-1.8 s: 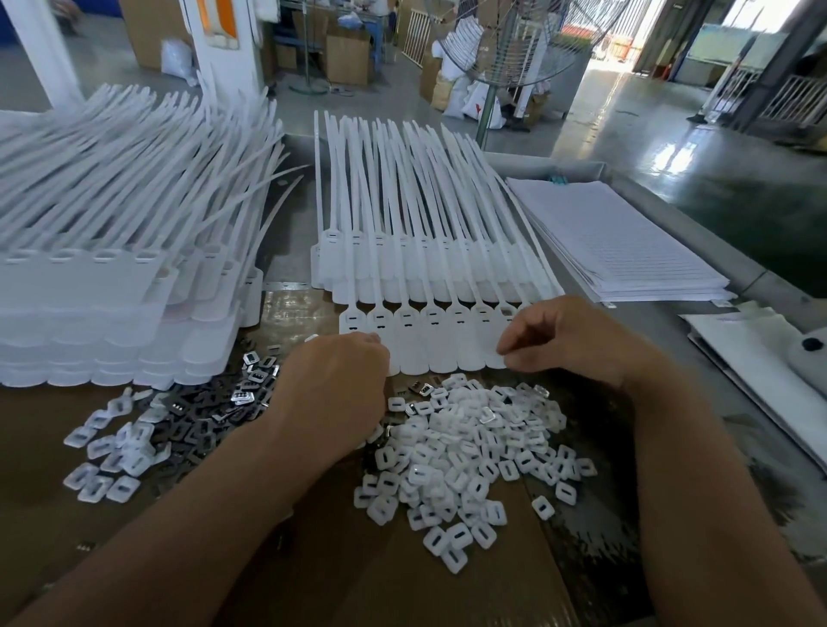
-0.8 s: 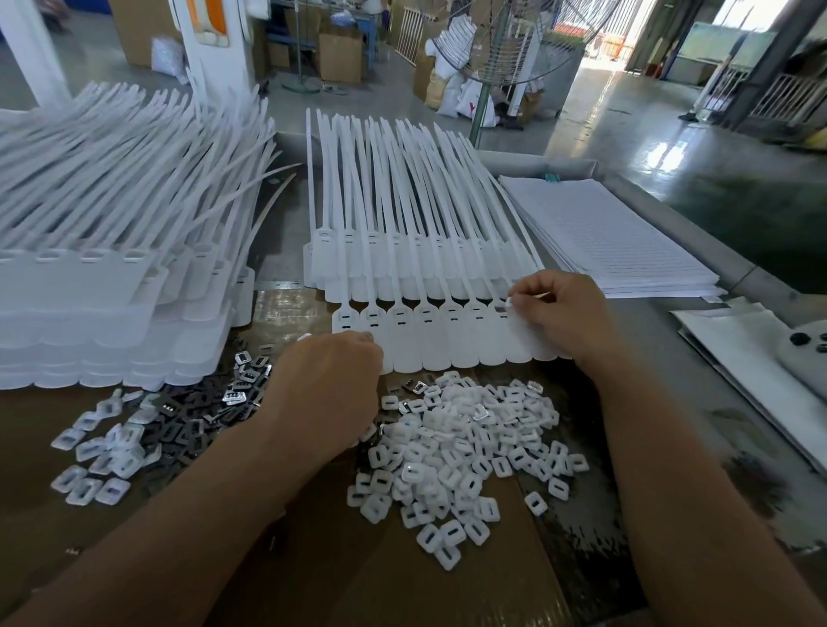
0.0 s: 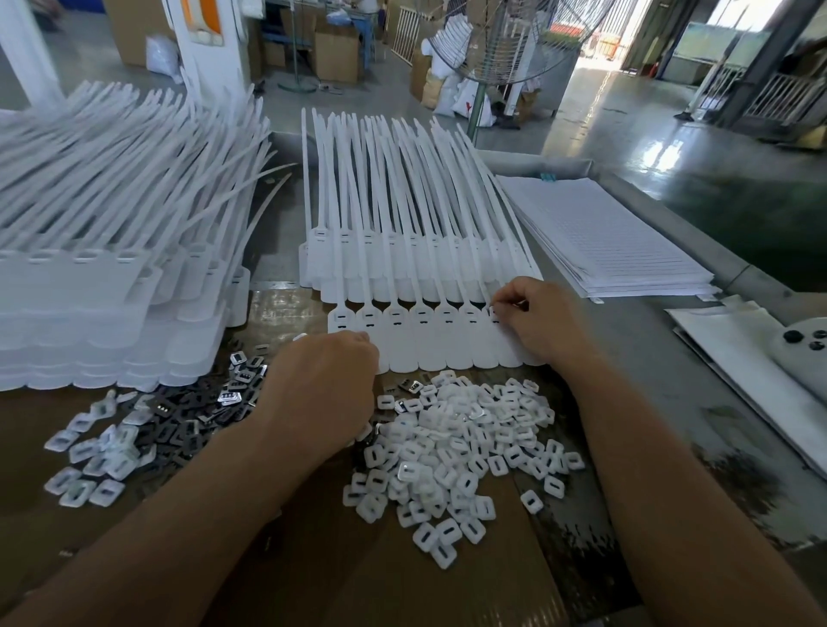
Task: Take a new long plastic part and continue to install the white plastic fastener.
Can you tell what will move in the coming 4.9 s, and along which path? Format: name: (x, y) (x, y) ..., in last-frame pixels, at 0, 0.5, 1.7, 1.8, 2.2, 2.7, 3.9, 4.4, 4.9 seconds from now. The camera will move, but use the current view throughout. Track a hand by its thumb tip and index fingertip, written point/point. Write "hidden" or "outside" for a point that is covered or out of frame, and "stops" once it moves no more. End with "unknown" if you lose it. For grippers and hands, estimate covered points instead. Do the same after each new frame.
small white plastic fastener: hidden hidden (530, 383) (530, 383) (528, 385) (530, 349) (518, 309) stops
left hand: (353, 357)/(372, 361) (353, 355)/(372, 360) (349, 352)/(370, 357) (350, 351)/(373, 346) stops
right hand: (491, 302)/(491, 306) (488, 305)/(490, 303) (514, 348)/(518, 344) (519, 373)/(525, 366) (518, 390)/(527, 381) (528, 351)/(515, 345) (516, 306)/(512, 302) (515, 304)/(512, 300) (534, 309)/(508, 302)

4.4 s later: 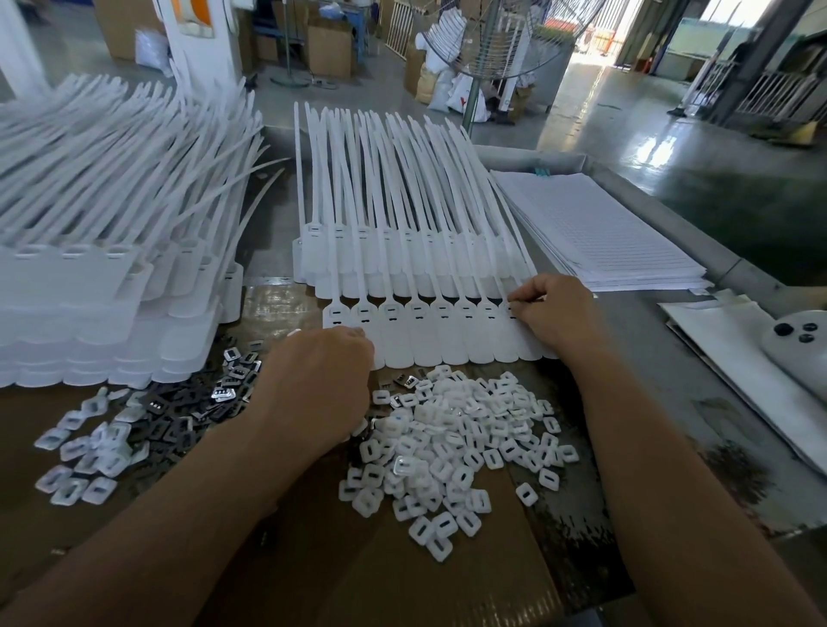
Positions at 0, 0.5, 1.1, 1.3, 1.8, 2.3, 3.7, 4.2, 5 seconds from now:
small white plastic fastener: hidden hidden hidden hidden hidden (498, 377) (536, 301) stops
right hand: (508, 300)/(505, 296) (527, 305)/(501, 298) (506, 297)/(504, 286) (510, 298)/(502, 289) (506, 298)/(507, 295) (497, 385)/(490, 373) (537, 295)/(531, 290) (527, 302)/(522, 297) (533, 298)/(522, 285)

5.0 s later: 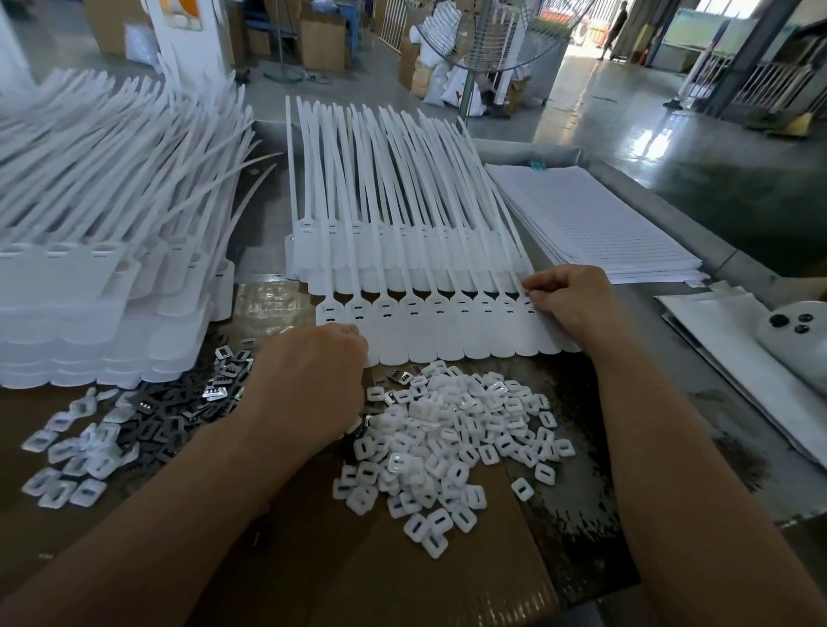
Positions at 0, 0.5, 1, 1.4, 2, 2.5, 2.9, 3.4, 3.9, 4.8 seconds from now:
small white plastic fastener: hidden hidden hidden (490, 382) (502, 328) (563, 289) (552, 299) stops
right hand: (527, 292)/(517, 280) (527, 292)/(518, 286) (495, 357)/(489, 350) (486, 386)/(484, 378) (497, 325)/(498, 321) (563, 284)/(556, 280) (551, 294)/(542, 290) (549, 298)/(540, 294) (547, 300)/(539, 297) (544, 298)/(541, 290)

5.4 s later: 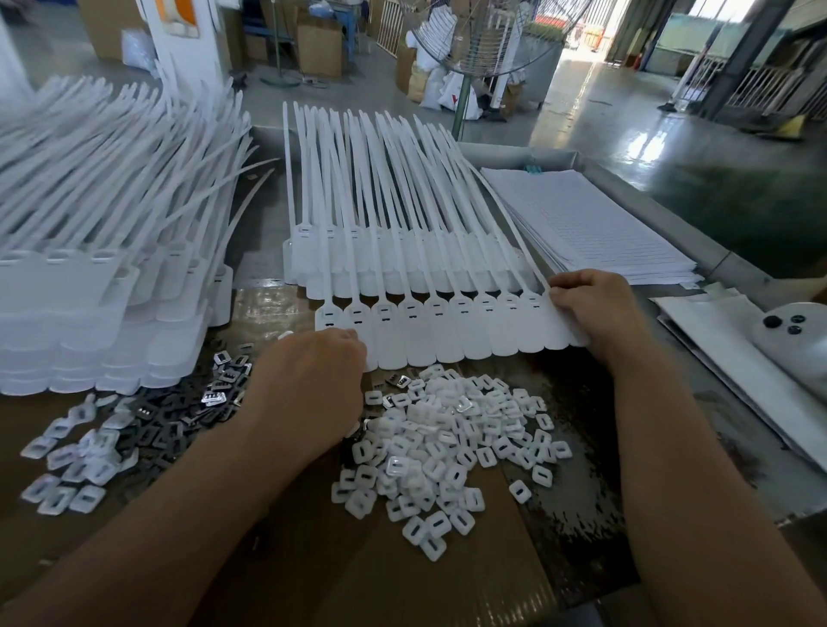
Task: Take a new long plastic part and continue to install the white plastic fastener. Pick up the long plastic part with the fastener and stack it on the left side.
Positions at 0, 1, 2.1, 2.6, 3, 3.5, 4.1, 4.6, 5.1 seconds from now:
strip of white plastic seal ties: (423, 304) (423, 301) (432, 302) (453, 309) (462, 265) (436, 253) (426, 252) (408, 236) (406, 234)
left hand: (339, 352)/(362, 344) (341, 351)/(362, 342) (360, 340)/(335, 300) (368, 345)/(362, 287) (355, 304)/(376, 277) (328, 281)/(322, 238) (325, 291)/(326, 274) (336, 300)/(334, 257) (372, 331)/(391, 319)
right hand: (548, 290)/(543, 281) (549, 293)/(535, 292) (551, 327)/(543, 296) (556, 314)/(554, 269) (565, 285)/(570, 247) (546, 258)/(556, 236) (521, 287)/(543, 251) (521, 260)/(528, 259) (519, 273)/(516, 275)

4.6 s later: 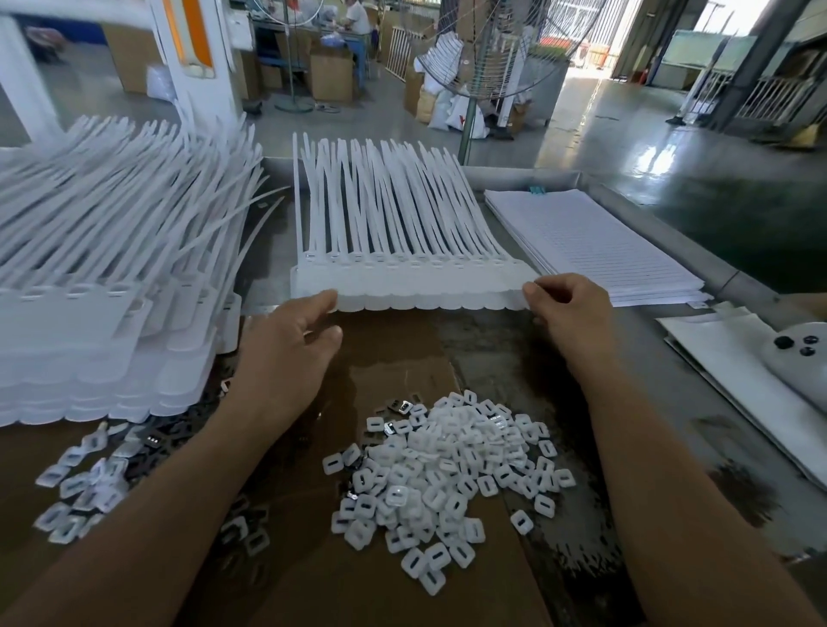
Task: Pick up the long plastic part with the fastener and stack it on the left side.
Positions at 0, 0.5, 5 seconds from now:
strip of white plastic seal ties: (36, 291) (36, 291) (49, 105)
left hand: (337, 322)/(335, 280) (372, 353)/(391, 341) (354, 332)/(345, 287)
right hand: (522, 280)/(530, 279) (520, 292)/(518, 294) (286, 187)/(280, 169)

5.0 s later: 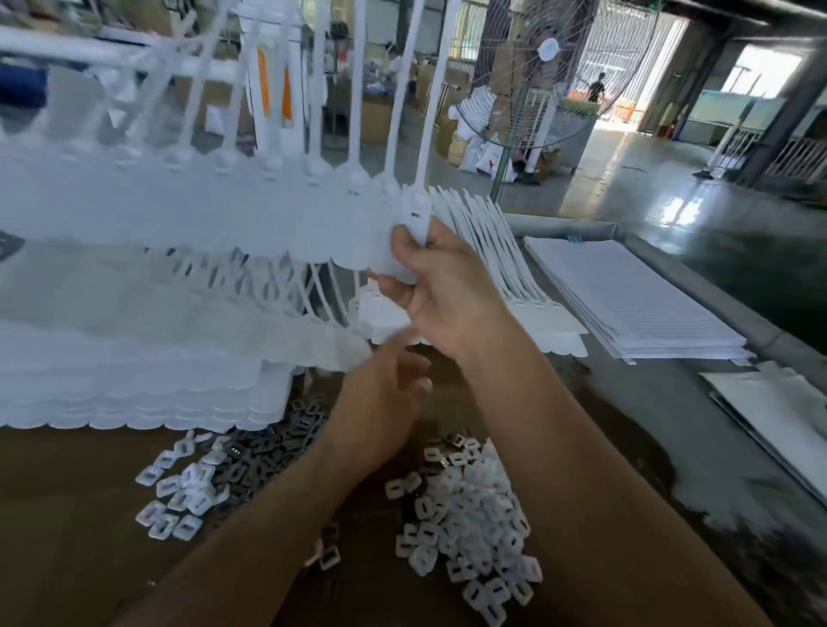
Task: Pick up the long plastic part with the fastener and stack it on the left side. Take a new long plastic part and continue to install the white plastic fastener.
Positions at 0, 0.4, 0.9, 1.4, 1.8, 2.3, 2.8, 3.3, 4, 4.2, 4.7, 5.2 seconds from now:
strip of white plastic seal ties: (226, 162) (346, 155) (494, 339) (498, 357) (499, 362) (504, 373) stops
strip of white plastic seal ties: (181, 295) (151, 300) (170, 297) stops
small metal clip: hidden hidden hidden hidden hidden hidden (448, 439) (456, 436) (394, 374) (394, 376) (398, 376) (401, 378)
left hand: (420, 363)/(412, 320) (232, 290)/(181, 279) (399, 354)/(401, 298) (403, 385)/(431, 358) (395, 403)/(442, 376) (414, 418)/(446, 397) (406, 423)/(441, 411) (411, 420)/(439, 409) (415, 421)/(430, 415) (414, 421)/(430, 414) (419, 423)/(437, 408) (415, 424)/(444, 408)
right hand: (383, 231)/(383, 217) (472, 231)/(475, 212) (588, 364)/(578, 356) (593, 370)/(601, 352) (549, 369)/(552, 341) (552, 380)/(556, 363) (440, 425)/(428, 423) (448, 422)/(455, 419) (403, 361)/(393, 373) (409, 368)/(401, 377) (404, 370)/(392, 370) (440, 406)/(432, 402)

